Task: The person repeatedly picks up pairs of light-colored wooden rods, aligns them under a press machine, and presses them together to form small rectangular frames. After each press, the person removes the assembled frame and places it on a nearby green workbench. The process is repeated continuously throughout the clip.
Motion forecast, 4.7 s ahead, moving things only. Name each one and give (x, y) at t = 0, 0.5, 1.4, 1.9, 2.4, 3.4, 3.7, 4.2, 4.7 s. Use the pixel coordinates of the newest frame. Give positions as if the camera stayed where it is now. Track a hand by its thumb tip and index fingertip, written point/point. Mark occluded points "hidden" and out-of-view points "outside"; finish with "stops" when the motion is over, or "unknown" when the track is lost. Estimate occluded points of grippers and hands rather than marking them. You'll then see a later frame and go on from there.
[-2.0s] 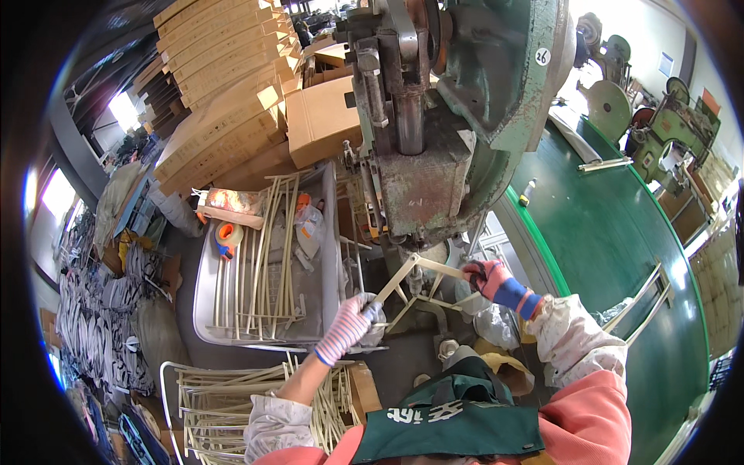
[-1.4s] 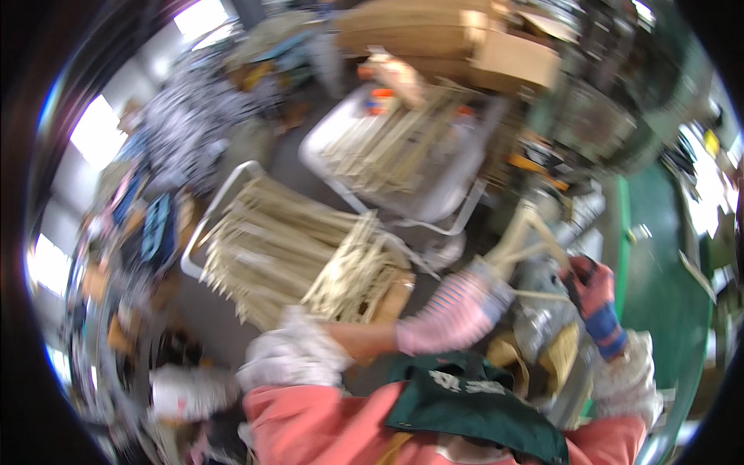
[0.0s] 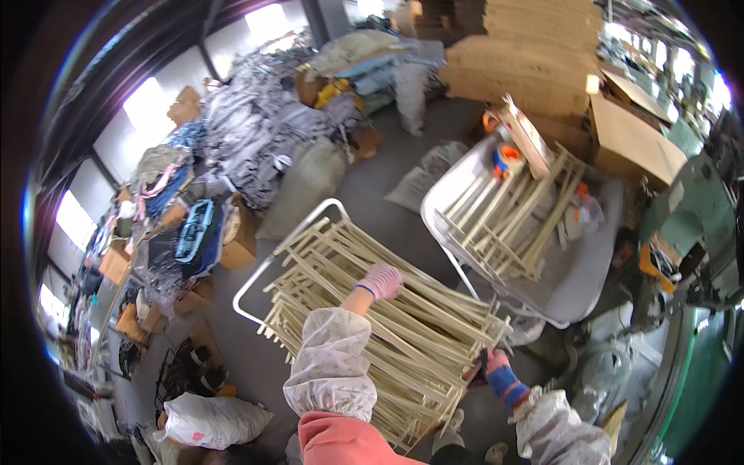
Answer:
hinged cream folding frame: (389, 291) (419, 309) (400, 303) (414, 301) hidden hidden hidden hidden hidden
cream rectangular rod frame: hidden hidden hidden hidden hidden hidden hidden outside (623, 411)
left hand: (390, 291)/(390, 285) (381, 283)/(387, 270) (406, 299)/(399, 286) (417, 295)/(413, 276) (437, 283)/(435, 269) outside/(641, 461) outside/(658, 459) unknown
right hand: (481, 347)/(475, 357) (455, 345)/(457, 348) (459, 358)/(462, 344) (489, 371)/(496, 358) outside unknown

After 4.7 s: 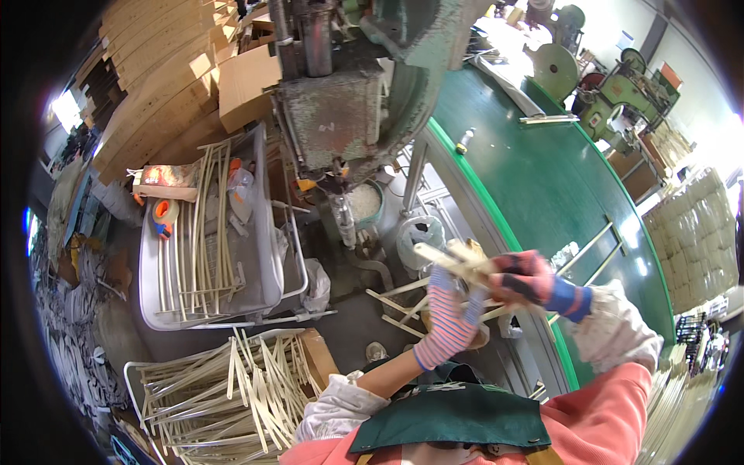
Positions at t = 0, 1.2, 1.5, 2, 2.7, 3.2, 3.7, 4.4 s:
cream rectangular rod frame: (463, 277) (382, 234) (376, 237) (378, 236) (383, 223) (383, 223) (382, 233) (384, 240)
cream rectangular rod frame: (442, 285) (298, 302) (327, 271) (349, 266) (336, 276) (320, 289) (314, 315) (286, 428)
left hand: (480, 286)/(463, 257) (294, 245)/(296, 239) (329, 222)/(331, 226) (350, 217)/(352, 224) (334, 233)/(338, 235) (315, 247)/(322, 253) (304, 260)/(311, 277) unknown
right hand: (508, 277)/(497, 265) (381, 257)/(376, 248) (393, 285)/(378, 283) (394, 281)/(377, 278) (356, 197)/(345, 199) (362, 188)/(349, 196) (346, 216)/(338, 211) (351, 304)/(351, 310)

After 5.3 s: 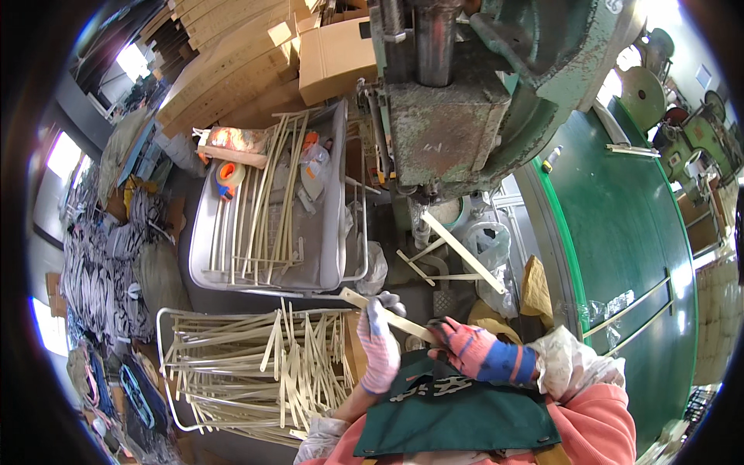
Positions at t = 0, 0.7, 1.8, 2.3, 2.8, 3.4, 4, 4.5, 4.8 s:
cream rectangular rod frame: (459, 252) (447, 249) (452, 247) (453, 244) (452, 321) (404, 296) (490, 265) (458, 239) (460, 254)
cream rectangular rod frame: (395, 320) (398, 271) (391, 243) (392, 239) (363, 278) (397, 264) (428, 336) (424, 283) (424, 279)
left hand: (369, 301)/(390, 296) (422, 228)/(423, 250) (384, 250)/(382, 256) (379, 241)/(377, 249) (374, 289)/(356, 282) (218, 280)/(229, 286) (394, 310)/(394, 301) (427, 227)/(430, 239) (436, 228)/(429, 241)
right hand: (439, 358)/(434, 332) (442, 241)/(439, 219) (467, 252)/(463, 254) (466, 245)/(464, 250) (512, 257)/(496, 248) (570, 258)/(552, 256) (513, 265)/(510, 267) (467, 238)/(464, 241) (463, 245)/(457, 254)

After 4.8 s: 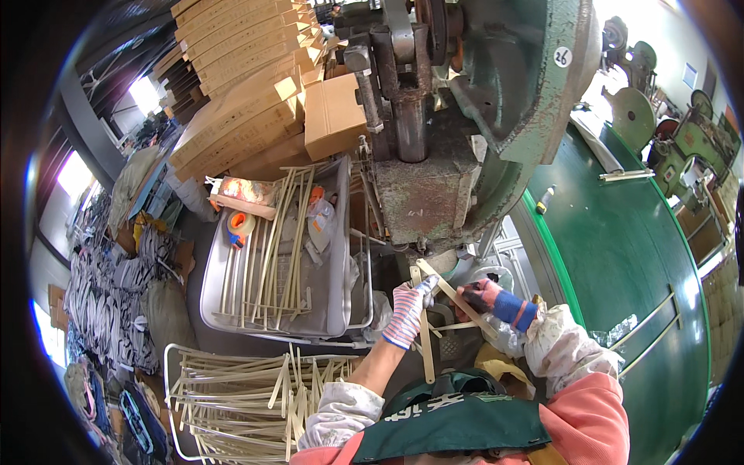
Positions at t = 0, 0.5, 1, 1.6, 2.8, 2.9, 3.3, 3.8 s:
cream rectangular rod frame: (456, 300) (456, 301) (456, 301) (460, 304) (454, 315) (453, 317) (450, 313) (446, 311)
cream rectangular rod frame: (423, 324) (424, 344) (422, 335) (422, 327) (403, 317) (401, 317) (400, 316) (392, 320)
left hand: (433, 278)/(427, 289) (431, 308)/(434, 308) (420, 304)/(424, 297) (420, 291)/(414, 273) (415, 277)/(418, 267) (412, 279)/(414, 267) (412, 278)/(417, 268) (412, 277)/(416, 274)
right hand: (459, 291)/(454, 301) (435, 262)/(434, 259) (442, 258)/(439, 256) (427, 271)/(427, 269) (430, 275)/(432, 273) (426, 275)/(429, 272) (425, 279)/(424, 280) (423, 268)/(417, 279)

